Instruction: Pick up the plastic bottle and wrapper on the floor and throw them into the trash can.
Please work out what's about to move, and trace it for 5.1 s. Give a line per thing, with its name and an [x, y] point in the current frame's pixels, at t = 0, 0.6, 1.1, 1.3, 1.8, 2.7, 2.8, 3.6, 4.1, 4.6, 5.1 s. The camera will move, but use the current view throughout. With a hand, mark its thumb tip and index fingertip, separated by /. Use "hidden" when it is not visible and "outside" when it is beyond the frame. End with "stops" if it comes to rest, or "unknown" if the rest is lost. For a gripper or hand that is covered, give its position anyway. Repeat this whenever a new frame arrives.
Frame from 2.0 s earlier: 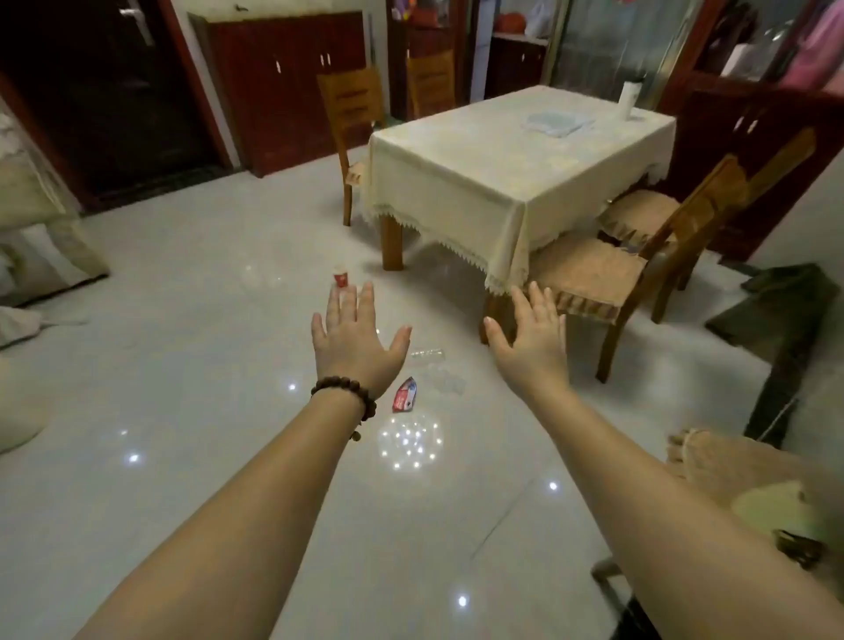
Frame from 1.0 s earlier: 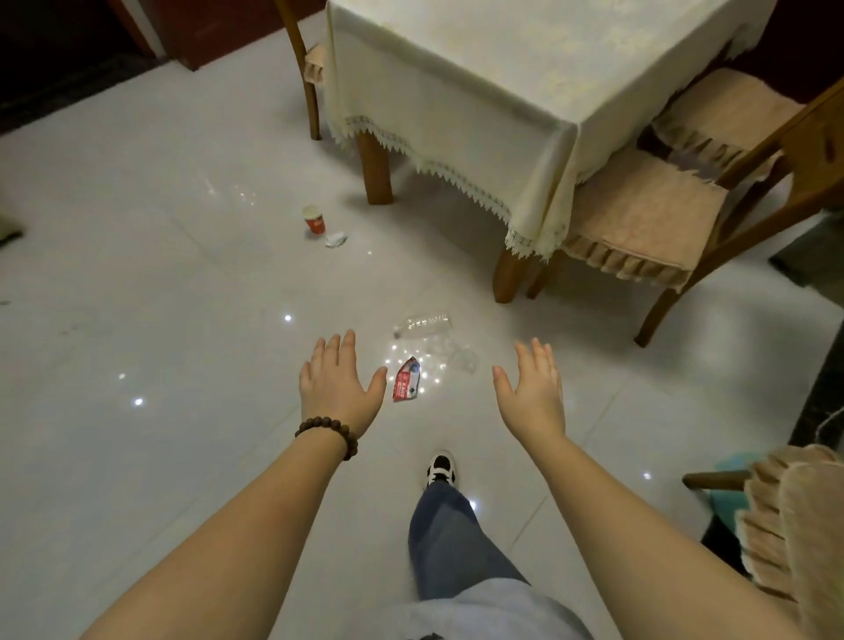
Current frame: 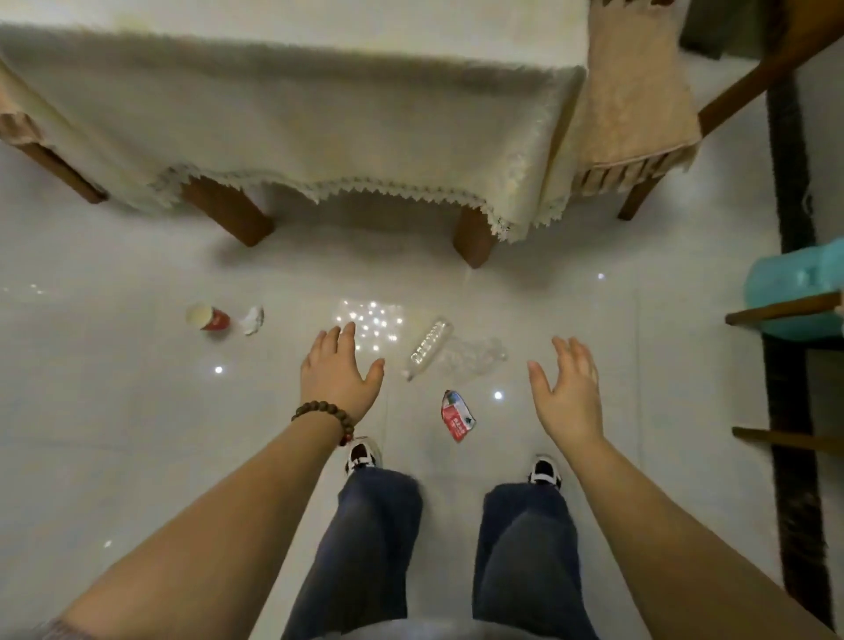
clear plastic bottle: [427, 347] [427, 347] [427, 347] [430, 336] [425, 323] [366, 312] [339, 314] outside outside outside outside
red and blue wrapper: [458, 414] [458, 414] [449, 398] [457, 382] [468, 349] [445, 342] [434, 344] [3, 395] outside outside outside
clear crumpled plastic film: [472, 356] [472, 356] [472, 356] [472, 356] [455, 354] [436, 336] [425, 334] [85, 365] outside outside outside
left hand: [378, 354]/[346, 319] [408, 377]/[392, 354] [427, 363]/[408, 339] [425, 360]/[410, 341] [426, 348]/[411, 334] [375, 347]/[351, 332] [351, 352]/[323, 336] outside outside outside outside
right hand: [535, 362]/[556, 336] [451, 410]/[471, 393] [450, 403]/[452, 385] [458, 388]/[461, 372] [444, 362]/[466, 334] [441, 351]/[445, 331] [431, 352]/[434, 330] [39, 400]/[33, 367] outside outside outside

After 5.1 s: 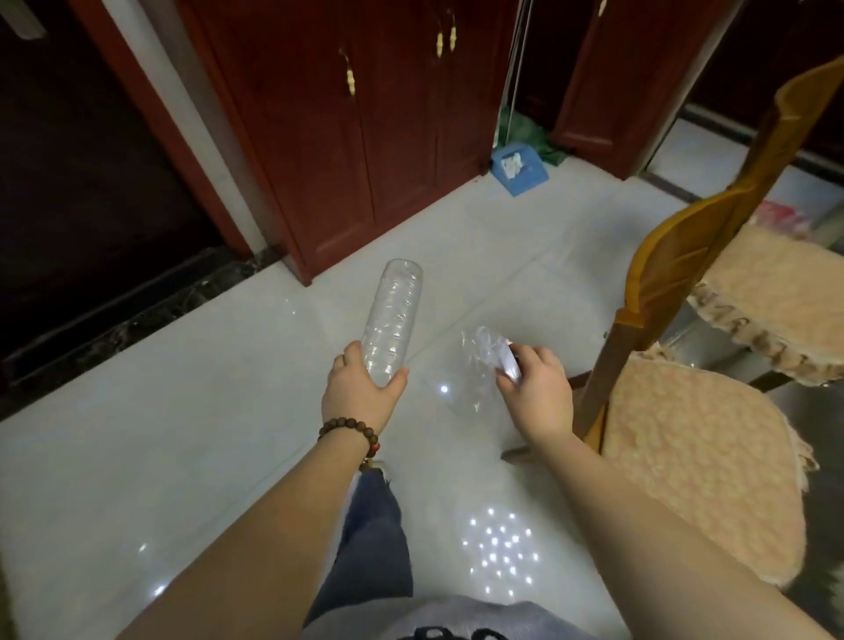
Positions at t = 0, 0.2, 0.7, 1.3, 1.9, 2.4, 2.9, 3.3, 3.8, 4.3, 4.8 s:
clear plastic bottle: [392, 321] [402, 244] [469, 130] [613, 72] [705, 51] [780, 68] [822, 118] [787, 181] [761, 215] [754, 216] [754, 216]
red and blue wrapper: [509, 362] [493, 279] [530, 155] [669, 87] [742, 62] [816, 72] outside [822, 172] [787, 202] [789, 213] [777, 212]
clear crumpled plastic film: [483, 359] [473, 274] [516, 157] [654, 92] [728, 64] [812, 62] outside [828, 154] [792, 185] [792, 199] [813, 175]
left hand: [403, 365]/[365, 344] [409, 274]/[378, 259] [465, 141]/[447, 130] [611, 71]/[597, 66] [702, 43]/[691, 40] [776, 50]/[770, 48] [825, 91]/[822, 91] [802, 156]/[799, 153] [782, 190]/[783, 190] [785, 183]/[788, 184] [808, 171]/[814, 171]
right hand: [503, 372]/[507, 349] [488, 290]/[494, 274] [523, 167]/[535, 160] [661, 98]/[672, 97] [735, 69]/[743, 72] [807, 75]/[819, 80] outside [822, 166]/[825, 173] [787, 196]/[790, 201] [782, 203]/[793, 219] [806, 189]/[820, 202]

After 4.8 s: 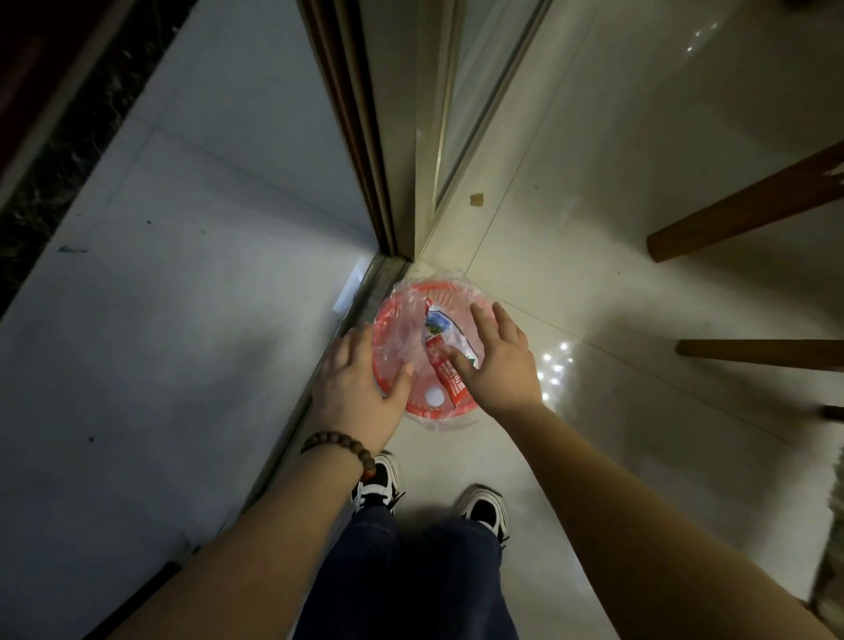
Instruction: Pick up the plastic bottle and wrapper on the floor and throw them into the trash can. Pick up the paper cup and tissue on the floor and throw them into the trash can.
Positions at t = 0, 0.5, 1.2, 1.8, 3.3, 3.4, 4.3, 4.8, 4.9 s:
left hand: [407, 361]/[367, 320] [684, 412]/[497, 153] unknown
right hand: [447, 342]/[478, 300] outside unknown

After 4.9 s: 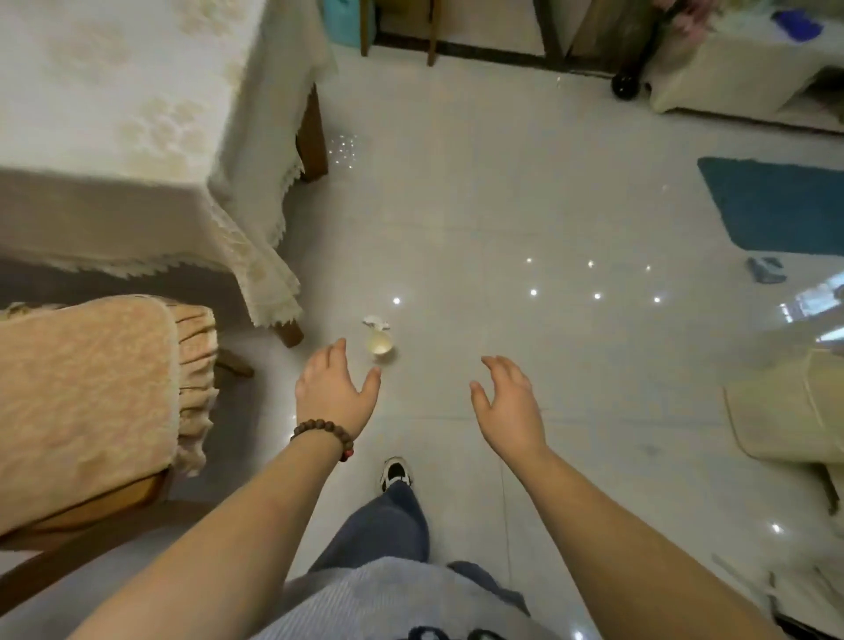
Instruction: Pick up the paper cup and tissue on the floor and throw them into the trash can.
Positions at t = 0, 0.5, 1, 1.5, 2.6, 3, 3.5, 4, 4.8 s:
red paper cup: [380, 344] [380, 344] [380, 344] [380, 344] [352, 338] [353, 326] [409, 418] outside outside
crumpled white tissue: [376, 322] [376, 322] [376, 322] [376, 322] [367, 307] [359, 271] [389, 319] outside outside
left hand: [374, 363]/[340, 339] [380, 259]/[341, 261] [396, 268]/[367, 286] [399, 327]/[363, 338] [360, 324]/[333, 344] [363, 303]/[330, 339] [414, 381]/[399, 453] outside outside
right hand: [476, 382]/[485, 356] [449, 235]/[445, 221] [431, 218]/[420, 212] [394, 294]/[385, 287] [366, 313]/[357, 308] [360, 280]/[347, 276] [391, 330]/[368, 332] outside outside

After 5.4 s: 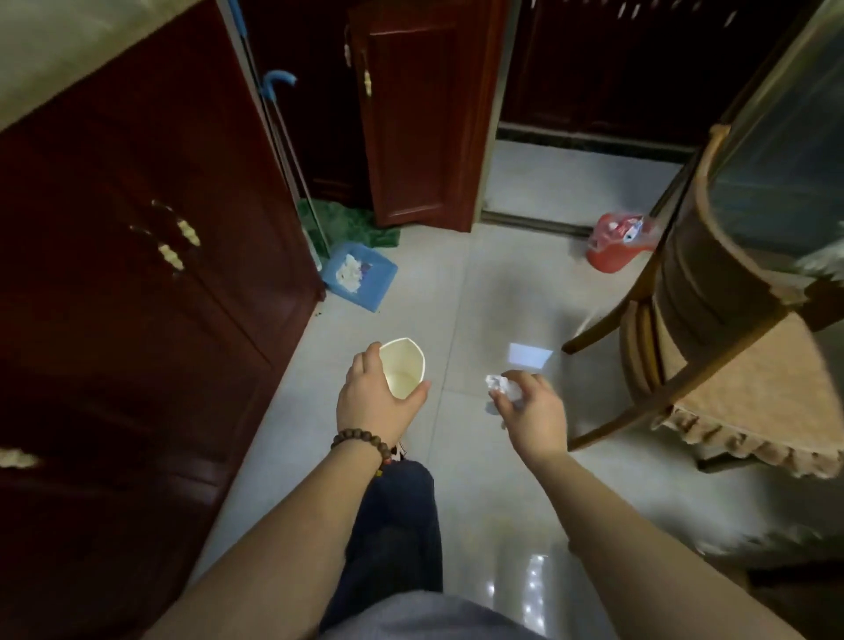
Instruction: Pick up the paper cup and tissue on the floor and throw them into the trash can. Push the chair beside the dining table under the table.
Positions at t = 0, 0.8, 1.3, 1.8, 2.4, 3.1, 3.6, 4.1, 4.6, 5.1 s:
red paper cup: [401, 367] [500, 153] [611, 93] [645, 105] [642, 196] [617, 218] stops
crumpled white tissue: [501, 388] [565, 179] [653, 131] [677, 140] [656, 204] [639, 224] [664, 189] hidden hidden hidden
left hand: [427, 379]/[379, 343] [512, 158]/[495, 136] [619, 98]/[610, 82] [652, 105]/[648, 99] [642, 198]/[648, 190] [631, 209]/[639, 199] [666, 175]/[668, 173] [713, 102]/[732, 99] [706, 99]/[733, 110] [657, 124]/[691, 135]
right hand: [494, 388]/[503, 376] [560, 177]/[568, 180] [648, 130]/[652, 134] [674, 138]/[677, 145] [656, 202]/[659, 207] [635, 220]/[654, 228] [670, 191]/[688, 198] [723, 111]/[746, 122] [705, 109]/[721, 126] [637, 146]/[641, 165]

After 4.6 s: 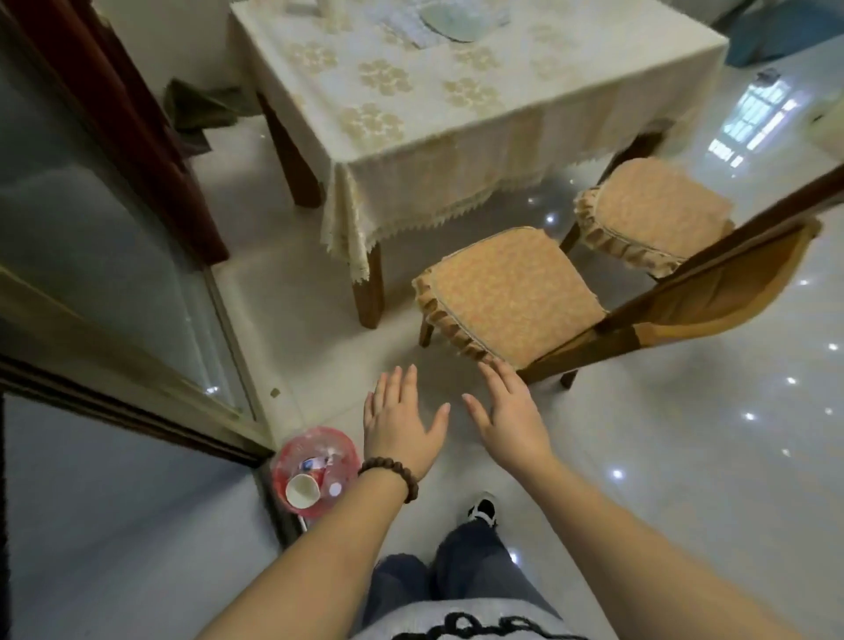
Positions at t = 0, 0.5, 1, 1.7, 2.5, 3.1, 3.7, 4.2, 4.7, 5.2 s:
wooden chair with peach cushion: [547, 310] [547, 310] [547, 310] [547, 310] [716, 283] [642, 256] [559, 193] [513, 138] [502, 124] [508, 114]
left hand: [444, 400]/[409, 361] [661, 419]/[615, 370] outside/[784, 373] [794, 255]/[732, 234] [699, 330]/[677, 335] [617, 297]/[596, 292] [535, 219]/[516, 216] [488, 153]/[474, 151] [485, 135]/[448, 129] [506, 109]/[460, 99]
right hand: [465, 392]/[481, 358] [721, 421]/[740, 397] outside [811, 246]/[798, 215] [757, 277]/[752, 279] [691, 249]/[688, 250] [606, 180]/[606, 181] [548, 122]/[549, 125] [522, 123]/[508, 97] [525, 105]/[506, 84]

